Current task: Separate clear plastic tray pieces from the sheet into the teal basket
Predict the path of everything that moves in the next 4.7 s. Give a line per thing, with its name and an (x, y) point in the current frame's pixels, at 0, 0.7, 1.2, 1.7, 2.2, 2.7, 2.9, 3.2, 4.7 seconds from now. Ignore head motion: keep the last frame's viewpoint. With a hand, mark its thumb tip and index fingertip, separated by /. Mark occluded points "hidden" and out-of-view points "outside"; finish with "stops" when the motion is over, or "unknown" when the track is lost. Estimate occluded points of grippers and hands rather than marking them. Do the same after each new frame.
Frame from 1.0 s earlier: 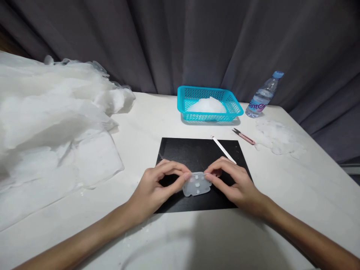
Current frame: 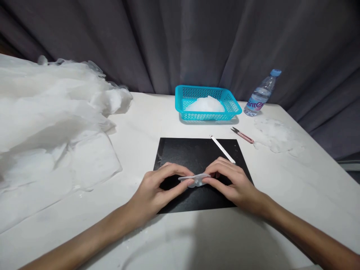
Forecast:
small clear plastic tray piece: (196, 180) (199, 181) (191, 182) (190, 185) (195, 180) (194, 174) (193, 171) (193, 172) hidden
pile of translucent plastic sheets: (52, 100) (52, 100) (52, 100) (52, 100) (52, 100) (52, 100) (52, 100) (52, 100) outside
left hand: (190, 182)/(193, 178) (187, 175)/(188, 150) (189, 188)/(192, 173) (189, 190)/(193, 174) (187, 184)/(194, 170) (184, 175)/(188, 164) (183, 174)/(187, 159) (183, 175)/(187, 161) (100, 141)/(86, 150)
right hand: (205, 181)/(205, 182) (206, 181)/(203, 183) (205, 179)/(201, 181) (203, 180)/(200, 183) (204, 184)/(203, 179) (205, 180)/(203, 171) (206, 173)/(205, 174) (208, 170)/(206, 171) (177, 126)/(178, 131)

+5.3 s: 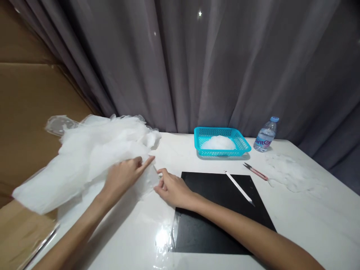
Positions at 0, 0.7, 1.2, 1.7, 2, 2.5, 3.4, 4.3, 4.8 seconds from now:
pile of translucent plastic sheets: (96, 150) (97, 149) (99, 148) (93, 149) (89, 154) (141, 144) stops
large translucent molded plastic sheet: (124, 202) (120, 199) (136, 189) (177, 211) (177, 208) (184, 210) (190, 212) (190, 206) (190, 206)
white craft knife: (240, 188) (240, 188) (240, 188) hidden hidden hidden hidden (246, 177) (257, 183)
left hand: (149, 161)/(143, 165) (122, 151)/(102, 146) (87, 142)/(78, 135) (82, 146)/(61, 131) (128, 152)/(120, 144) (187, 196)/(194, 180) (187, 200)/(188, 180) (197, 166)/(187, 170) unknown
right hand: (153, 190)/(155, 174) (153, 190)/(154, 190) (182, 166)/(182, 173) (233, 178)/(233, 186) (228, 192)/(230, 191) (235, 176)/(236, 179) (231, 181)/(229, 173) (248, 180)/(249, 182) (229, 209)/(231, 198)

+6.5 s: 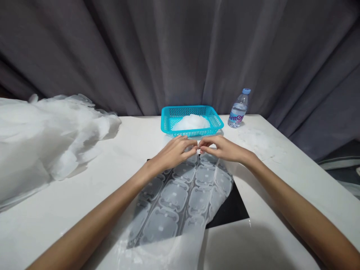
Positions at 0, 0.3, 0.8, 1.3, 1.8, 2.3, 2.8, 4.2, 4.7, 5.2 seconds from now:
large translucent molded plastic sheet: (166, 202) (166, 203) (166, 202) (166, 202) (166, 202) (157, 200) (153, 202) (153, 210) (152, 211) (152, 215)
two-column strip of clear plastic trays: hidden hidden hidden hidden hidden (208, 195) (209, 202) (213, 204) (213, 207) (213, 210)
left hand: (198, 149)/(200, 147) (199, 148)/(198, 147) (188, 145)/(186, 147) (191, 160)/(189, 158) (195, 159)/(192, 160) (182, 147)/(179, 147) (184, 164)/(187, 161) (182, 187)/(177, 189) (185, 199)/(182, 203) (187, 208)/(184, 207)
right hand: (201, 149)/(198, 152) (201, 146)/(199, 150) (206, 142)/(201, 144) (194, 161)/(191, 162) (195, 159)/(196, 163) (197, 158)/(191, 156) (196, 197)/(187, 188) (189, 199)/(188, 198) (192, 197)/(191, 202) (191, 206)/(197, 211)

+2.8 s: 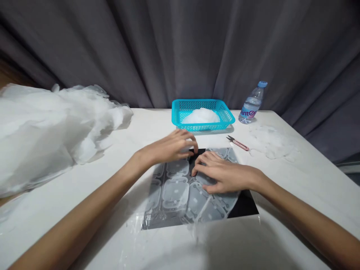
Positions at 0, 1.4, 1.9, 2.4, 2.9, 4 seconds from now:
large translucent molded plastic sheet: (163, 189) (163, 196) (162, 198) (162, 201) (162, 196) hidden
two-column strip of clear plastic trays: (217, 194) (221, 196) (221, 199) (221, 201) (222, 185) (225, 184)
left hand: (193, 156)/(196, 153) (191, 178)/(186, 179) (194, 189)/(191, 192) (196, 197)/(193, 196) (190, 189)/(188, 195) unknown
right hand: (204, 188)/(195, 179) (197, 189)/(197, 188) (200, 187)/(199, 192) (199, 196)/(205, 201) (205, 197)/(211, 205) (196, 205)/(198, 203)

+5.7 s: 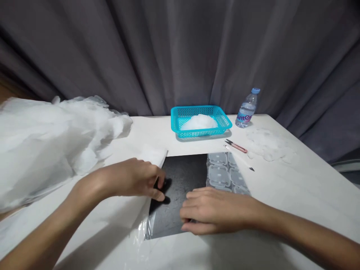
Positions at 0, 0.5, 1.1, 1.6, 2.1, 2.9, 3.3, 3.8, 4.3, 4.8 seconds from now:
large translucent molded plastic sheet: (127, 204) (103, 198) (90, 188) stops
two-column strip of clear plastic trays: (226, 184) (226, 195) (224, 193) (212, 191) (205, 190) (196, 188) (177, 188) (195, 198) (203, 201) (203, 201)
left hand: (160, 193)/(154, 190) (142, 157)/(133, 148) (162, 147)/(155, 143) (207, 151)/(213, 151) (195, 157)/(185, 153) (190, 164)/(185, 156) (178, 155)/(172, 152) (183, 171)/(179, 165) (208, 183)/(209, 164) (207, 178)/(211, 165)
right hand: (185, 232)/(192, 225) (215, 170)/(214, 159) (214, 151)/(215, 151) (215, 141)/(211, 142) (204, 144)/(204, 149) (206, 167)/(213, 169) (188, 196)/(185, 169) (215, 220)/(233, 221) (241, 160)/(244, 160) (240, 164)/(249, 164)

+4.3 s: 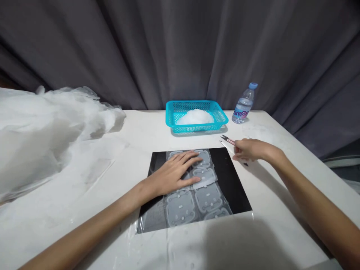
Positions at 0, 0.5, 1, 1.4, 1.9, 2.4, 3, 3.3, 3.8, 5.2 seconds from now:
white craft knife: (231, 150) (228, 153) (213, 141) (228, 159) (227, 167) (224, 168) (227, 170) (232, 167) (233, 166) (236, 146)
small clear plastic tray piece: (202, 158) (202, 158) (202, 158) (202, 158) (202, 158) (202, 158) (202, 158) (202, 158) (202, 158) (204, 145)
left hand: (201, 180)/(204, 160) (201, 174)/(205, 162) (212, 215)/(205, 159) (205, 175)/(205, 163) (205, 180)/(204, 160) (206, 181)/(203, 159) (204, 181)/(203, 160) (204, 180)/(203, 160) (206, 173)/(203, 160) (195, 149)/(194, 155)
right hand: (235, 157)/(239, 156) (235, 160)/(243, 160) (209, 153)/(209, 155) (213, 164)/(216, 165) (212, 170)/(210, 169) (210, 170)/(208, 172) (213, 170)/(210, 173) (215, 168)/(214, 171) (214, 169)/(212, 172) (213, 144)/(209, 149)

